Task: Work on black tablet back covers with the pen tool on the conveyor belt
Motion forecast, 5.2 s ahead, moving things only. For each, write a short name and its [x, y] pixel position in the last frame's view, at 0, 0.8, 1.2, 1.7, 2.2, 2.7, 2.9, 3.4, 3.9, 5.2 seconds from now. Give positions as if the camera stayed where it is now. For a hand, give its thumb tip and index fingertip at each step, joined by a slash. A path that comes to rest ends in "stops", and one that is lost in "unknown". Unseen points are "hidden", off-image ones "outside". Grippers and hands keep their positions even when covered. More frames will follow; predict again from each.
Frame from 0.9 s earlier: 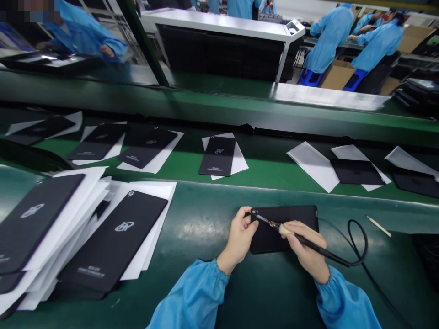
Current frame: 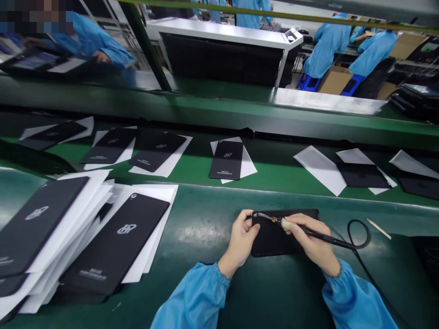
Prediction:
soldering iron pen tool: [302, 229] [301, 233] [310, 239] [301, 246] [298, 246] [294, 249] [314, 247] [320, 196] [277, 175] [326, 209]
black tablet back cover: [285, 232] [291, 233] [290, 232] [288, 234] [290, 231] [294, 231] [294, 231] [326, 210] [354, 174] [354, 174]
black tablet back cover: [226, 160] [226, 160] [226, 160] [226, 160] [226, 160] [226, 160] [226, 160] [226, 160] [226, 160] [284, 233]
left hand: [264, 224]/[257, 217] [265, 225]/[258, 218] [265, 224]/[257, 218] [264, 224]/[256, 217] [263, 224]/[256, 217] [263, 223]/[255, 217] [264, 223]/[255, 217] [267, 223]/[262, 214] [266, 225]/[262, 218] [257, 216]/[253, 210]
right hand: [291, 225]/[285, 225] [289, 229]/[283, 227] [302, 233]/[295, 227] [291, 239]/[287, 236] [288, 239]/[284, 235] [287, 242]/[282, 238] [304, 239]/[302, 228] [314, 195]/[306, 193] [271, 173]/[273, 168] [315, 205]/[309, 198]

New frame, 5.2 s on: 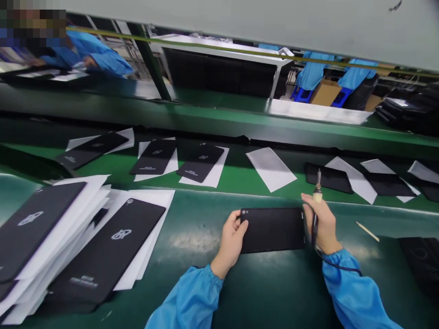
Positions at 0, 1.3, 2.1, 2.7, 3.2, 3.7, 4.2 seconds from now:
soldering iron pen tool: [316, 212] [287, 241] [288, 233] [291, 234] [292, 238] [289, 244] [285, 245]
right hand: [306, 209]/[301, 202] [275, 240]/[270, 235] [276, 233]/[270, 229] [278, 234]/[272, 229] [281, 235]/[276, 231] [279, 239]/[273, 235] [278, 238]/[271, 237]

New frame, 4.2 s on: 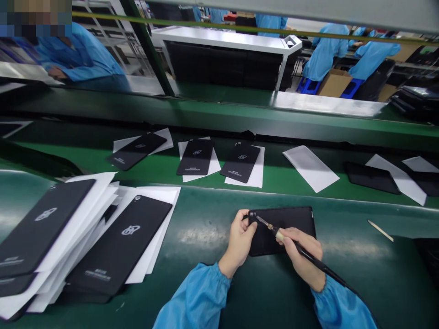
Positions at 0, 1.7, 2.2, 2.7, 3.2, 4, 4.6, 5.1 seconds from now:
soldering iron pen tool: [294, 244] hidden [251, 169] [267, 173] [316, 172] [340, 224] [314, 233] [294, 237]
black tablet back cover: [282, 230] hidden [335, 179] stops
black tablet back cover: [240, 162] [240, 162] [249, 158] [260, 162] [289, 159] [266, 234] [265, 226] [266, 225]
left hand: [261, 222]/[254, 216] [268, 225]/[262, 219] [267, 226]/[262, 222] [266, 225]/[261, 221] [265, 225]/[260, 220] [258, 218]/[254, 214] stops

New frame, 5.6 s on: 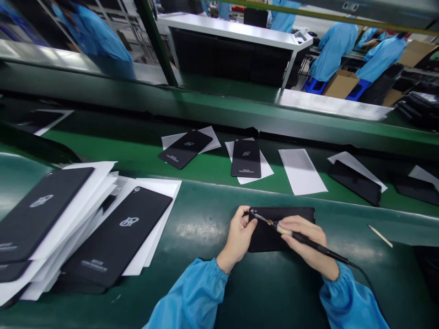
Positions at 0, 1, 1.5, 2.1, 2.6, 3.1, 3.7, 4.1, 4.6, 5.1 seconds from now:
soldering iron pen tool: [296, 236] [300, 232] [295, 233] [295, 242] [290, 245] [296, 218] [321, 174] [279, 175] [357, 183] [332, 215]
black tablet back cover: [281, 228] [282, 231] [283, 231] [283, 231] [283, 231] [290, 236] [338, 176] stops
black tablet back cover: [246, 158] [246, 158] [246, 158] [246, 158] [246, 158] [246, 158] [246, 158] [276, 160] [310, 161] [277, 227]
left hand: [261, 219]/[254, 214] [262, 219]/[255, 214] [262, 219]/[255, 214] [262, 220]/[254, 214] [260, 220]/[254, 214] [266, 223]/[260, 216] [267, 224]/[263, 218] [267, 227]/[264, 221] [264, 221]/[260, 215] [257, 215]/[253, 209]
right hand: [284, 235]/[280, 230] [286, 231]/[282, 226] [283, 232]/[279, 227] [287, 234]/[281, 234] [282, 239]/[276, 236] [292, 213]/[283, 210] [310, 168]/[310, 162] [269, 174]/[277, 169] [343, 165]/[343, 167] [317, 207]/[316, 197]

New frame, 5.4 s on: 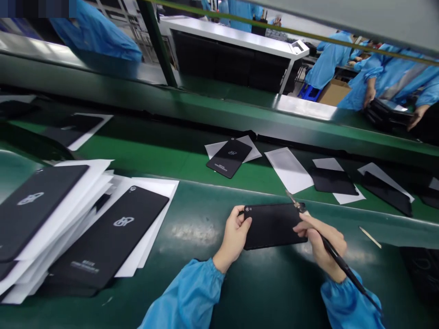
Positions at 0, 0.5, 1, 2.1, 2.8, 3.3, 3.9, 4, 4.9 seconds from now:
soldering iron pen tool: [318, 235] [295, 239] [293, 237] [296, 233] [300, 241] [294, 241] [299, 248] [310, 235] [297, 178]
black tablet back cover: [275, 225] [275, 225] [277, 225] [279, 228] [280, 228] [281, 228] [284, 228] [289, 227] [328, 179]
left hand: [255, 218]/[249, 211] [256, 218]/[250, 211] [256, 219]/[250, 212] [257, 220]/[252, 214] [257, 220]/[252, 214] [257, 220]/[252, 214] [258, 220]/[251, 213] [259, 220]/[252, 213] [263, 223]/[258, 215]
right hand: [307, 230]/[301, 217] [283, 238]/[278, 232] [280, 236]/[274, 230] [284, 231]/[276, 225] [289, 233]/[284, 232] [285, 235]/[279, 234] [290, 244]/[287, 234] [292, 227]/[287, 217] [293, 174]/[286, 169]

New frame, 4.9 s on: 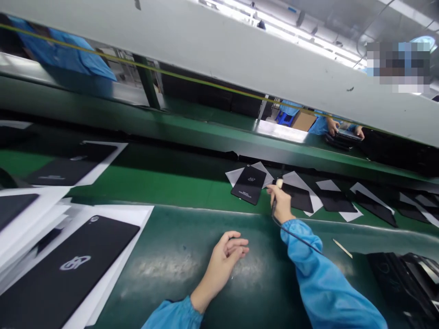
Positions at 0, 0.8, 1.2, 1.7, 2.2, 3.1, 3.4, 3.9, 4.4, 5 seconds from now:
soldering iron pen tool: [276, 196] [256, 196] [286, 197] [296, 226] [309, 239] [273, 258] [273, 258] [276, 253] [275, 248] [274, 250]
black tablet back cover: [296, 197] [314, 202] stops
black tablet back cover: [248, 184] [259, 184] [279, 186] [261, 254] [263, 255] [260, 250] stops
left hand: [245, 246]/[240, 237] [245, 249]/[241, 243] [245, 252]/[240, 244] [227, 237]/[227, 229] [238, 241]/[235, 234] [240, 242]/[232, 239] stops
right hand: [273, 193]/[266, 188] [245, 198]/[252, 189] [283, 193]/[283, 185] [288, 219]/[281, 221] [294, 229]/[291, 213] [263, 259]/[259, 256] [263, 258]/[258, 254] [266, 256]/[260, 251] [264, 251]/[257, 245] [262, 253]/[256, 246]

